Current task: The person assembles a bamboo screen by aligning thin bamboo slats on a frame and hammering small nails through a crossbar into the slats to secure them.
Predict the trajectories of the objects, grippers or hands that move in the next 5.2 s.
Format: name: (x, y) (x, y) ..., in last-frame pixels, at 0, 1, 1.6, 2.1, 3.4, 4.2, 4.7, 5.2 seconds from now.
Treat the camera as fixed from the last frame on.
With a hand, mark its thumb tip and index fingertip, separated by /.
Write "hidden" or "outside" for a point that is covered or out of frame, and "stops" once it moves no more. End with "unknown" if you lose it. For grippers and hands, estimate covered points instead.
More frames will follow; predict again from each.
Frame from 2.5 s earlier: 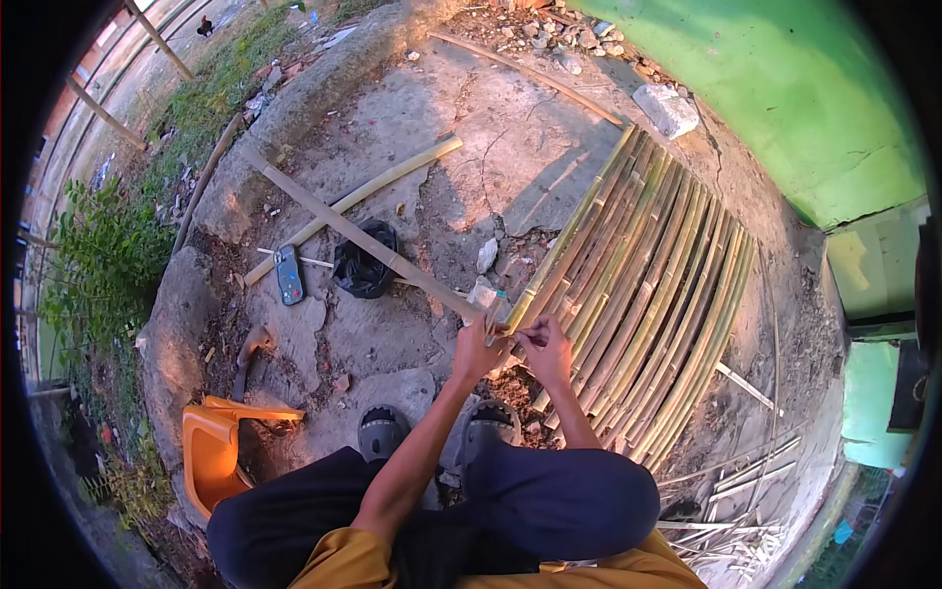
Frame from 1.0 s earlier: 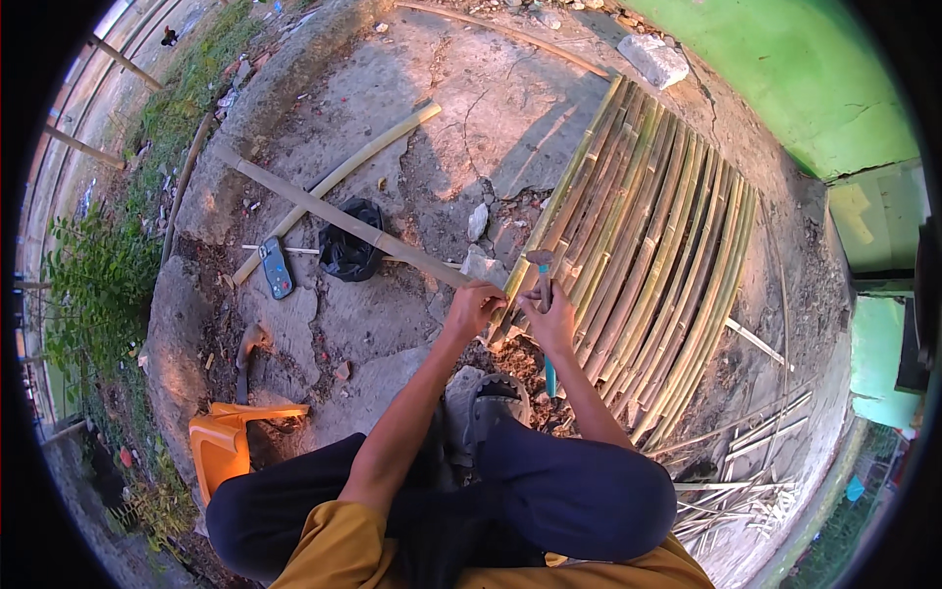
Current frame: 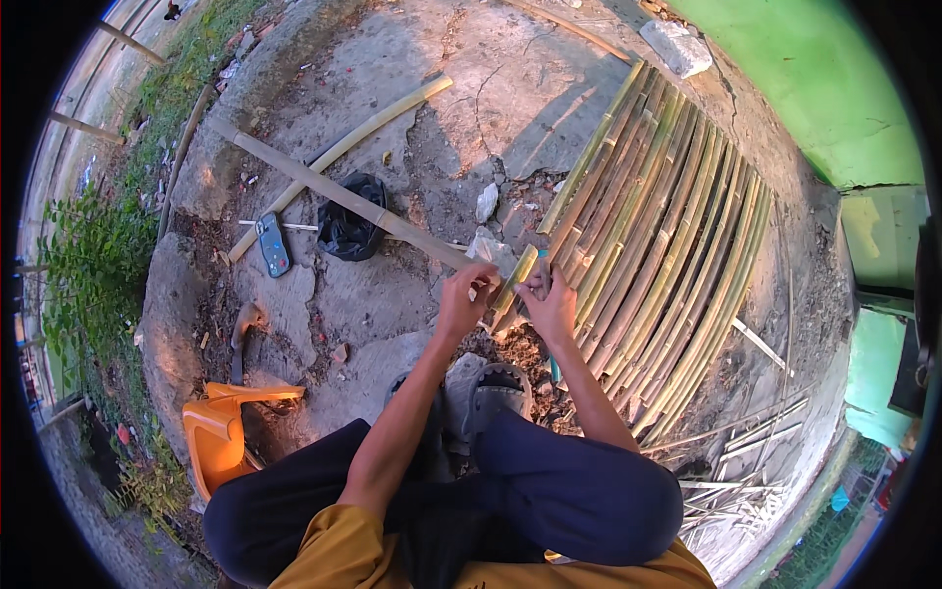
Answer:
hammer with teal handle: (546, 292) (546, 292) (539, 294) (547, 288) (542, 295) (541, 327) stops
left hand: (490, 285)/(496, 266) (504, 289)/(506, 272) (512, 292)/(510, 280) (516, 298)/(509, 273) (515, 291)/(508, 283) stops
right hand: (519, 281)/(538, 274) (519, 281)/(537, 274) (512, 286)/(530, 278) (520, 281)/(539, 276) (514, 283)/(532, 278) (535, 318)/(541, 306) stops

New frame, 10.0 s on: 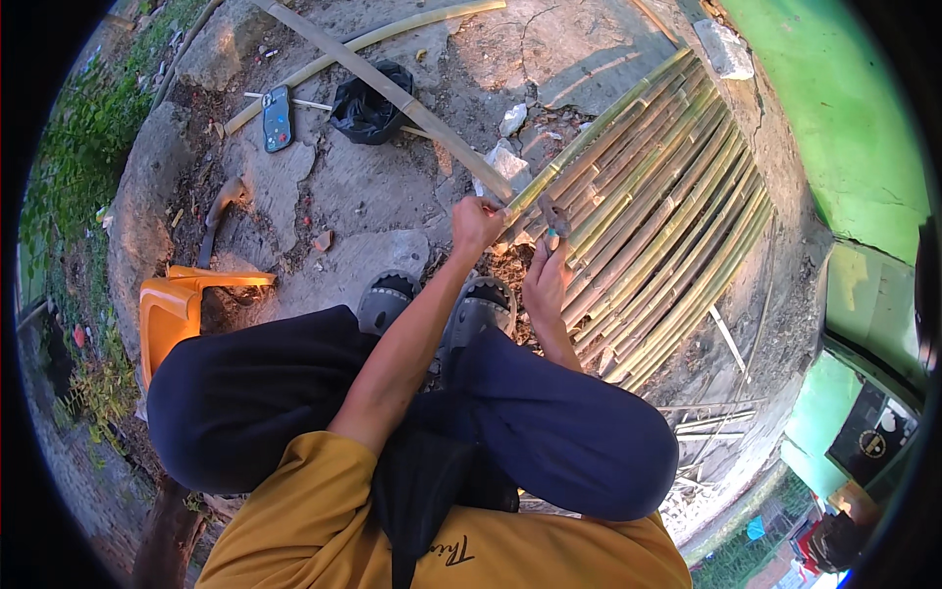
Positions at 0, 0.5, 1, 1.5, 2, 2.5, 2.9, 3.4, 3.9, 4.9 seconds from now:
hammer with teal handle: (551, 253) (538, 244) (546, 249) (542, 249) (565, 261) (572, 268) (552, 243) (542, 242) (549, 247) (556, 228)
right hand: (541, 240)/(558, 227) (531, 235)/(539, 233) (536, 233)/(542, 230) (537, 231)/(545, 227) (553, 242)/(554, 243) (565, 254)/(560, 258) (544, 228)/(546, 226) (538, 226)/(542, 226) (540, 227)/(546, 231) (541, 217)/(550, 219)

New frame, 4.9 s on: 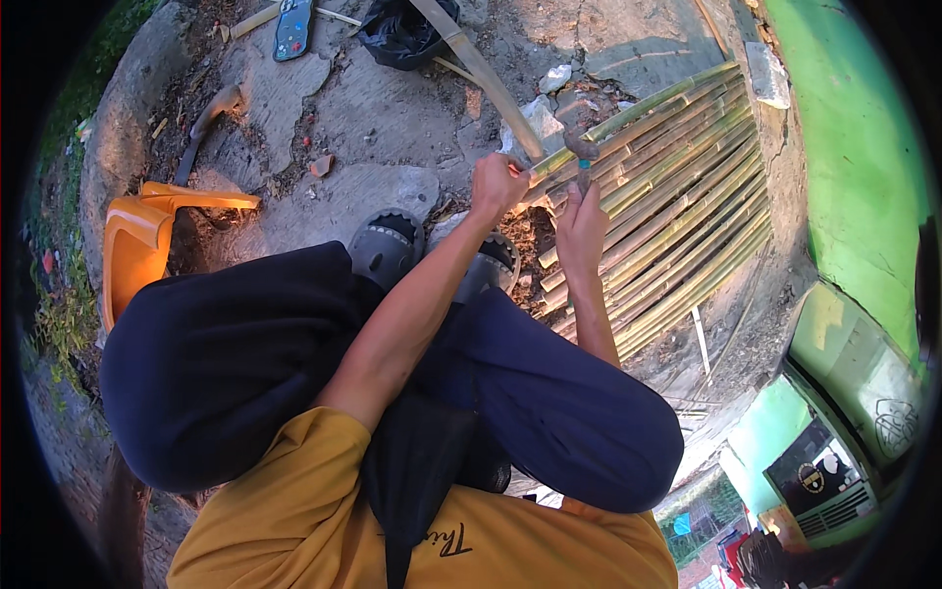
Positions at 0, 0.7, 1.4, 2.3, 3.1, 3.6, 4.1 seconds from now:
hammer with teal handle: (583, 199) (603, 190) (587, 166) (586, 219) (593, 225) (557, 216) (554, 219)
right hand: (571, 184)/(578, 187) (600, 174)/(592, 170) (583, 165)/(583, 171) (582, 210)/(574, 207) (585, 210)/(577, 212) (554, 206)/(555, 210) (553, 206)/(553, 211)

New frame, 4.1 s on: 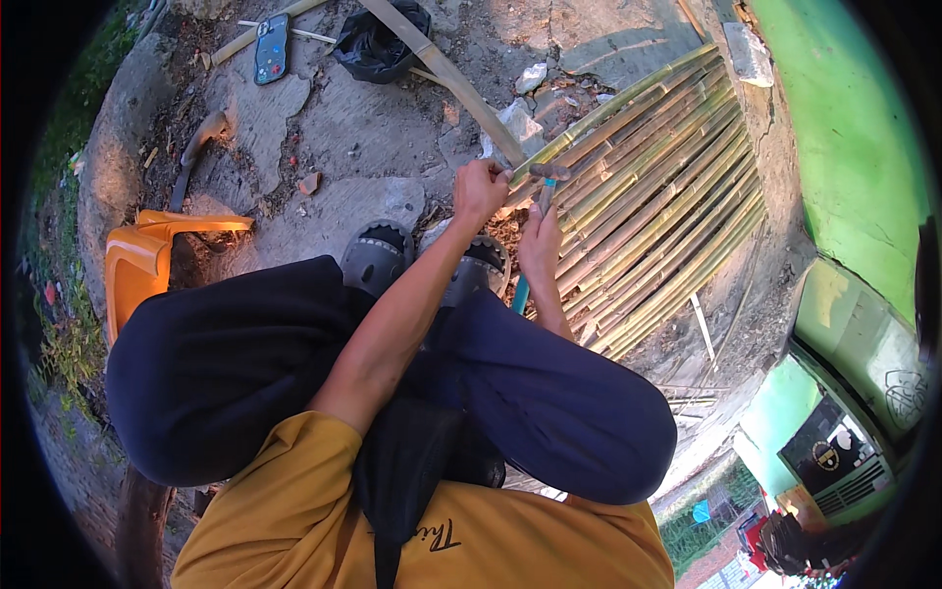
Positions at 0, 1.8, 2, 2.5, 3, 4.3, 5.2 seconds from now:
hammer with teal handle: (540, 214) (560, 239) (540, 232) (592, 245) (594, 239) (545, 241) (590, 255)
left hand: (509, 170)/(504, 170) (525, 199)/(530, 153) (516, 196)/(521, 153) (521, 205)/(534, 157) (504, 201)/(506, 168) (514, 202)/(521, 176) (512, 214)/(538, 191)
right hand: (537, 201)/(539, 205) (552, 238)/(558, 233) (535, 218)/(543, 218) (588, 234)/(585, 229) (597, 234)/(577, 229) (545, 226)/(549, 228) (592, 251)/(580, 250)

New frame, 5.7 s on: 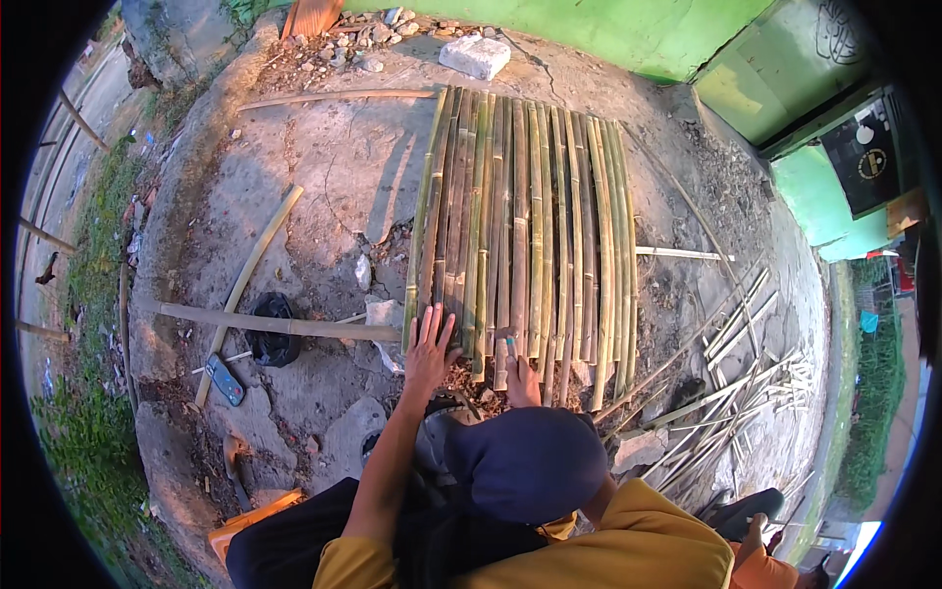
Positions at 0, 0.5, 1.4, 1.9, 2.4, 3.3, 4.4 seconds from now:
hammer with teal handle: (514, 361) (536, 368) (541, 364) (574, 364) (622, 366) (631, 366) (571, 365)
left hand: (461, 348)/(453, 311) (462, 349)/(455, 311) (457, 349)/(449, 313) (462, 348)/(454, 310) (465, 347)/(457, 310) (456, 350)/(447, 312) (433, 354)/(421, 322)
right hand: (508, 357)/(510, 364) (534, 358)/(537, 363) (533, 356)/(536, 362) (576, 342)/(573, 352) (618, 341)/(611, 352) (633, 340)/(630, 345) (566, 352)/(567, 358)

